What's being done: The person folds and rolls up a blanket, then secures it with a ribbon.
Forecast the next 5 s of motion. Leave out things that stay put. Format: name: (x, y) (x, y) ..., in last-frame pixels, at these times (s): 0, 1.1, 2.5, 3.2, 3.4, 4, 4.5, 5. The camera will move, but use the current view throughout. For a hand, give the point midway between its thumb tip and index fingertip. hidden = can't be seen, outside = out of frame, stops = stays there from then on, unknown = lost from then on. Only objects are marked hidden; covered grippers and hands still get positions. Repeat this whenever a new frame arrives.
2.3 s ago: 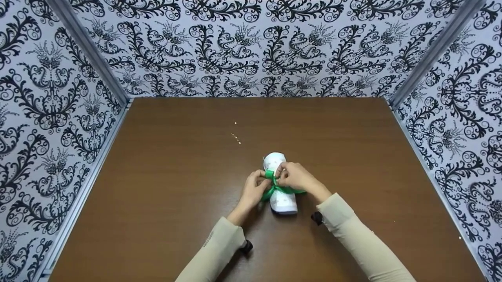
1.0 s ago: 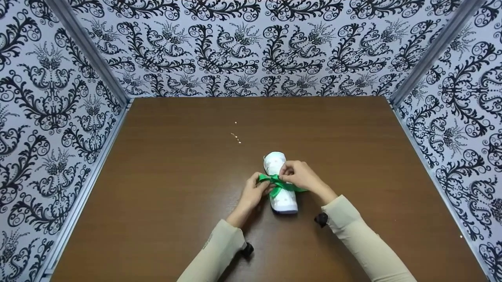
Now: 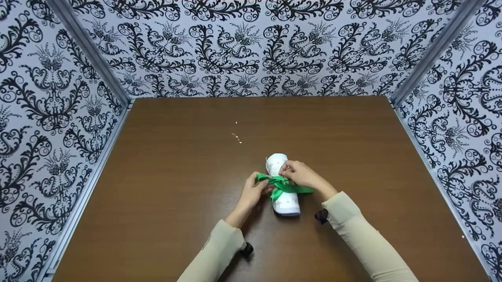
right hand: (284, 177) (285, 176) (283, 181) (279, 186) stops

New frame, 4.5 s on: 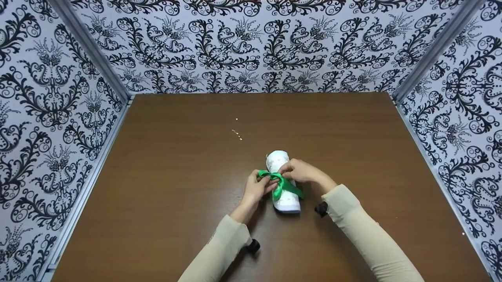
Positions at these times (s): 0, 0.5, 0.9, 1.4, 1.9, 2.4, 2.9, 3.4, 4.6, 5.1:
left hand: (270, 178) (271, 178) (271, 181) (267, 186) (259, 185) (273, 176) (283, 178) (284, 178) (268, 173) (266, 172)
right hand: (282, 179) (279, 181) (283, 176) (295, 172) (307, 175) (299, 171) (291, 183) (287, 184) (296, 164) (296, 164)

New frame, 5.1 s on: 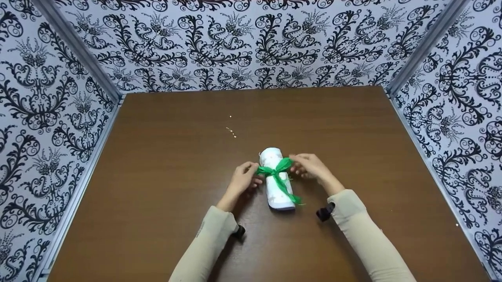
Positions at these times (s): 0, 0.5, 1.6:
left hand: (261, 170) (259, 172) (254, 177)
right hand: (291, 161) (294, 163) (310, 169)

